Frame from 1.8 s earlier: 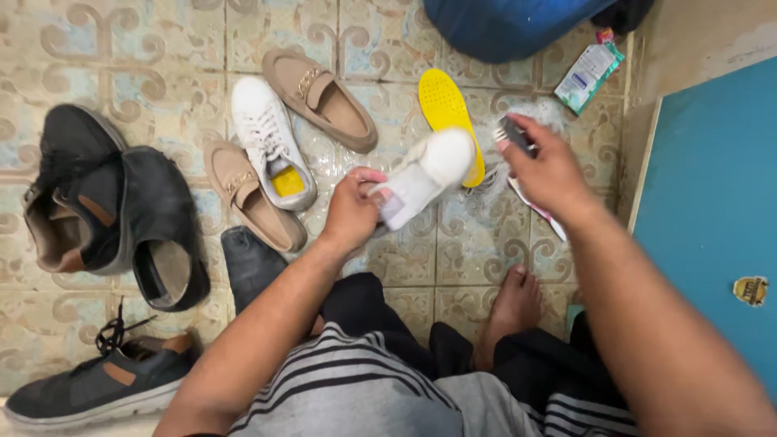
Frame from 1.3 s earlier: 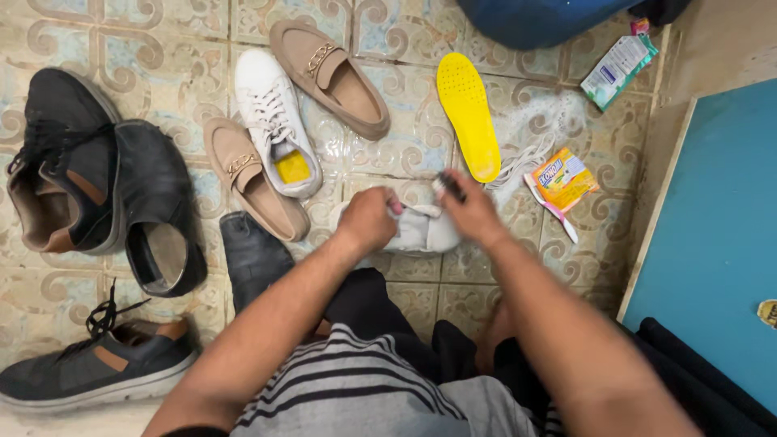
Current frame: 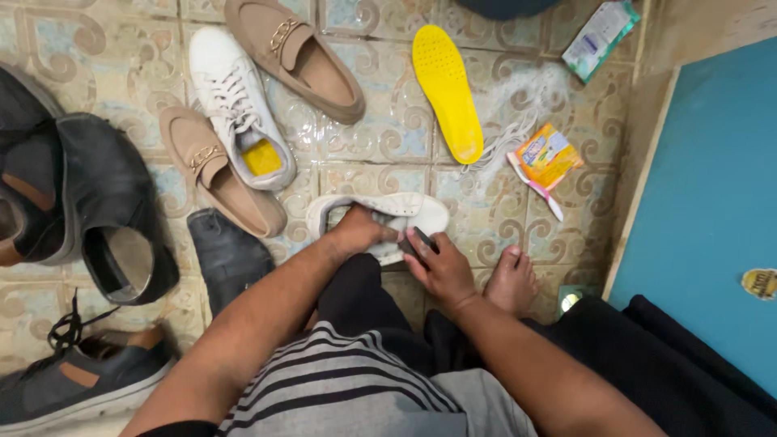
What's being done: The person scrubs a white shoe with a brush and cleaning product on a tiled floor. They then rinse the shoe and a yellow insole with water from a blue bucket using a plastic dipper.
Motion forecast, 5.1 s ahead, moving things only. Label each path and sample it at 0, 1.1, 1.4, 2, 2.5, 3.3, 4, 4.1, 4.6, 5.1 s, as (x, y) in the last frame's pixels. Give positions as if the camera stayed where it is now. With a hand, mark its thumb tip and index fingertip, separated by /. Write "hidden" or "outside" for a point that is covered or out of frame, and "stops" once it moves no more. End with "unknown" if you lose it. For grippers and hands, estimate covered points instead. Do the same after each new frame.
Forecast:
white unlaced sneaker: (384, 223) (378, 228) (375, 230) (375, 228) (372, 232) (377, 232) (371, 222) (368, 221) (366, 220) (359, 214)
black scrub brush: (419, 244) (399, 203) (429, 201) (456, 191) (429, 186) (449, 219) (406, 222) (416, 204) (428, 185) (363, 225)
left hand: (399, 238)/(395, 201) (385, 211)/(382, 223) (385, 209)/(386, 214) (379, 195)/(387, 205) (388, 212)/(389, 220) (383, 210)/(388, 214) (370, 195)/(378, 205) (370, 197)/(378, 207) (375, 235)/(380, 210) (354, 213)/(366, 210)
right hand: (412, 250)/(413, 225) (396, 215)/(402, 185) (416, 211)/(426, 187) (428, 201)/(437, 184) (416, 200)/(419, 172) (451, 228)/(448, 205) (404, 228)/(423, 194) (408, 218)/(430, 186) (420, 189)/(439, 162) (363, 234)/(370, 200)

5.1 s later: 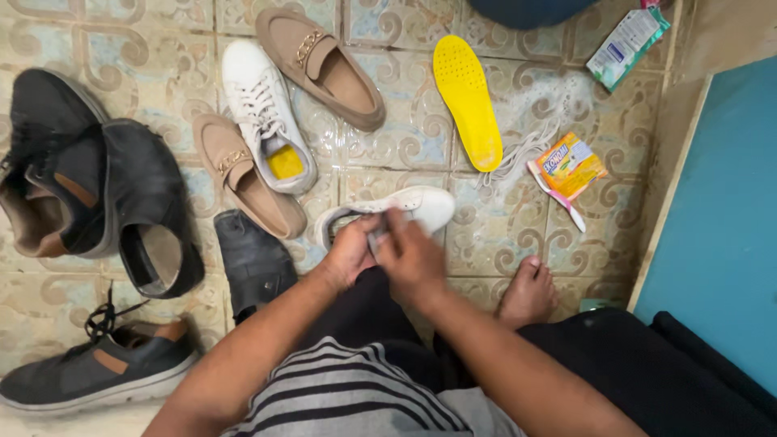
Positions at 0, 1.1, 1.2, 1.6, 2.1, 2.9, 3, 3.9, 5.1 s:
black scrub brush: (388, 227) (379, 234) (401, 208) (401, 210) (415, 204) (427, 222) (395, 249) (395, 238) (386, 225)
left hand: (379, 215)/(391, 212) (375, 217)/(387, 229) (381, 212)/(397, 210) (369, 216)/(384, 206) (388, 242)/(392, 235) (376, 237)/(386, 234) (375, 234)/(388, 232) (369, 233)/(380, 230) (362, 192)/(398, 205)
right hand: (388, 236)/(396, 202) (376, 249)/(386, 210) (395, 223)/(405, 190) (390, 227)/(398, 186) (399, 213)/(421, 186) (418, 228)/(435, 204) (396, 252)/(407, 219) (396, 246)/(404, 210) (377, 236)/(384, 200)

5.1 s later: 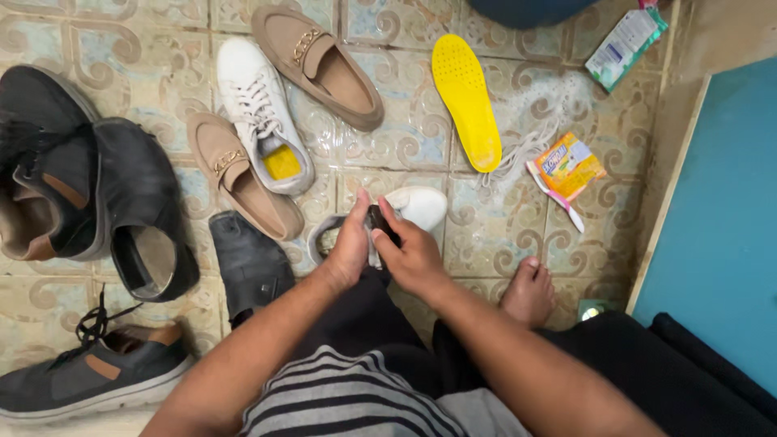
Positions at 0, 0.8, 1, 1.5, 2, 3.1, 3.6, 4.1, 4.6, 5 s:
black scrub brush: (382, 225) (425, 198) (411, 197) (400, 207) (364, 218) (403, 189) (406, 191) (429, 173) (414, 220) (425, 233)
left hand: (358, 191)/(395, 203) (374, 189)/(398, 200) (374, 192)/(400, 203) (365, 188)/(399, 192) (338, 179)/(375, 200) (376, 187)/(394, 194) (377, 191)/(395, 200) (379, 190)/(398, 196) (397, 213)/(407, 209) (394, 197)/(409, 205)
right hand: (374, 235)/(380, 199) (411, 206)/(425, 171) (402, 203)/(417, 179) (396, 218)/(399, 181) (361, 234)/(365, 196) (399, 205)/(403, 169) (400, 208)/(403, 177) (428, 182)/(429, 175) (405, 229)/(427, 195) (412, 234)/(446, 212)

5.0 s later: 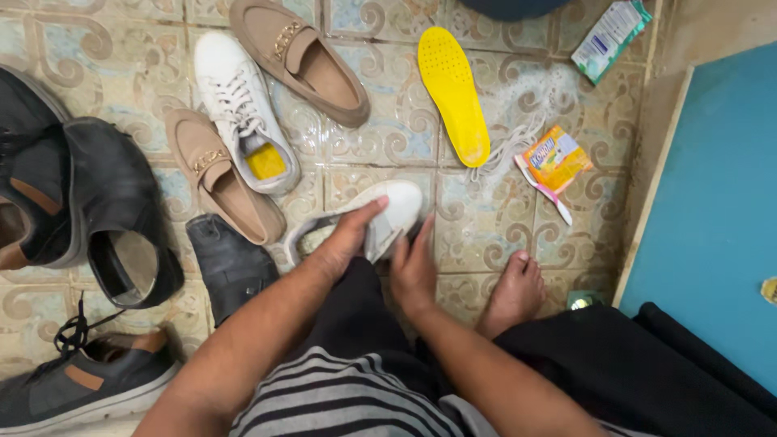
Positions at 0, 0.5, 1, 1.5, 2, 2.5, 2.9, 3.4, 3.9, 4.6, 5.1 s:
white unlaced sneaker: (364, 226) (362, 223) (368, 207) (352, 188) (354, 192) (353, 197) (354, 196) (354, 207) (364, 207) stops
black scrub brush: (413, 235) (465, 187) (454, 176) (352, 215) (361, 224) (398, 152) (369, 173) (368, 200) (390, 161) (377, 104) (378, 109)
left hand: (381, 201)/(396, 208) (361, 251)/(359, 234) (368, 206)/(362, 193) (324, 202)/(312, 199) (328, 202)/(314, 197) (330, 204)/(317, 204) (335, 212)/(324, 210) (365, 262)/(332, 211) (372, 264)/(337, 216) stops
right hand: (400, 237)/(433, 214) (465, 183)/(495, 165) (449, 183)/(466, 153) (342, 242)/(334, 209) (355, 237)/(350, 205) (386, 164)/(400, 129) (362, 195)/(365, 158) (358, 216)/(362, 177) (378, 177)/(392, 139) (372, 114)/(373, 93) (365, 232)/(378, 200)

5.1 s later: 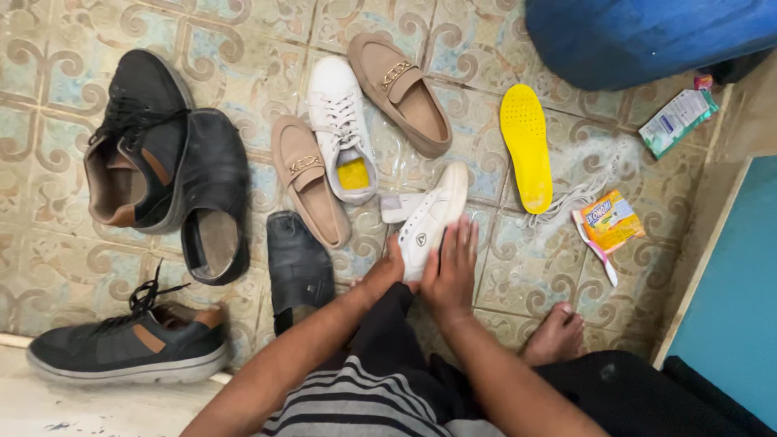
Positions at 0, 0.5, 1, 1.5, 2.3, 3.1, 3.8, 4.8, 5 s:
white unlaced sneaker: (430, 221) (436, 230) (432, 224) (437, 231) (435, 216) (437, 226) (425, 234) (417, 230) (415, 226)
black scrub brush: (465, 138) (465, 143) (469, 148) (472, 153) hidden (448, 222) (449, 196) (442, 292) (443, 275)
left hand: (423, 276)/(402, 231) (428, 287)/(404, 230) (433, 287)/(402, 225) (433, 289)/(405, 235) (416, 271)/(421, 247) (422, 255)/(429, 252) (411, 246)/(419, 238) (415, 258)/(405, 238) (413, 264)/(398, 252)
right hand: (434, 250)/(453, 222) (459, 146)/(464, 127) (446, 229)/(462, 200) (465, 161)/(477, 133) (416, 271)/(421, 236) (432, 240)/(437, 204) (434, 219)/(440, 185) (427, 303)/(434, 277) (429, 259)/(439, 227)

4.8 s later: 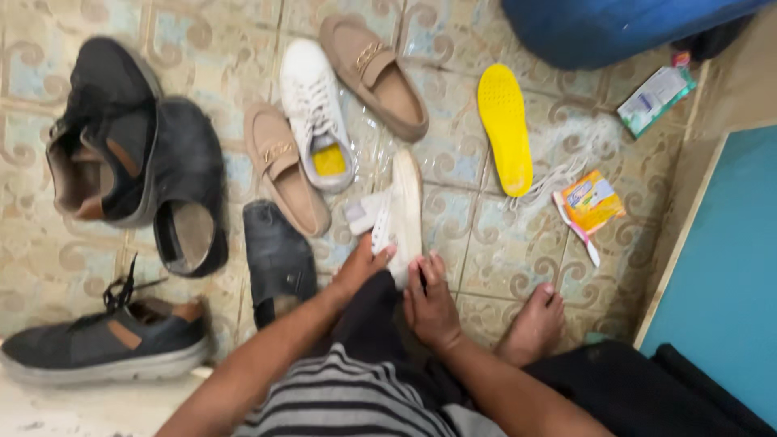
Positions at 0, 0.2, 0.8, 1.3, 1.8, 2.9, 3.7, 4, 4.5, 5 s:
white unlaced sneaker: (396, 218) (394, 215) (397, 224) (400, 223) (421, 234) (429, 231) (452, 187) (435, 179) (438, 173) (406, 175)
black scrub brush: (421, 277) (422, 260) (423, 211) (424, 170) (459, 178) (437, 266) (509, 171) (482, 187) hidden hidden
left hand: (394, 246)/(385, 227) (393, 252)/(378, 241) (394, 257)/(388, 239) (389, 234)/(401, 229) (394, 213)/(428, 220) (426, 271)/(440, 244) (447, 229)/(458, 187) (447, 197)/(453, 174) (405, 140)/(448, 163) (434, 151)/(467, 157)
right hand: (407, 289)/(412, 262) (407, 245)/(415, 213) (408, 271)/(408, 242) (408, 205)/(412, 170) (442, 193)/(456, 164) (426, 273)/(449, 249) (510, 177)/(518, 143) (462, 207)/(473, 151) (467, 179)/(467, 134) (442, 208)/(438, 159)

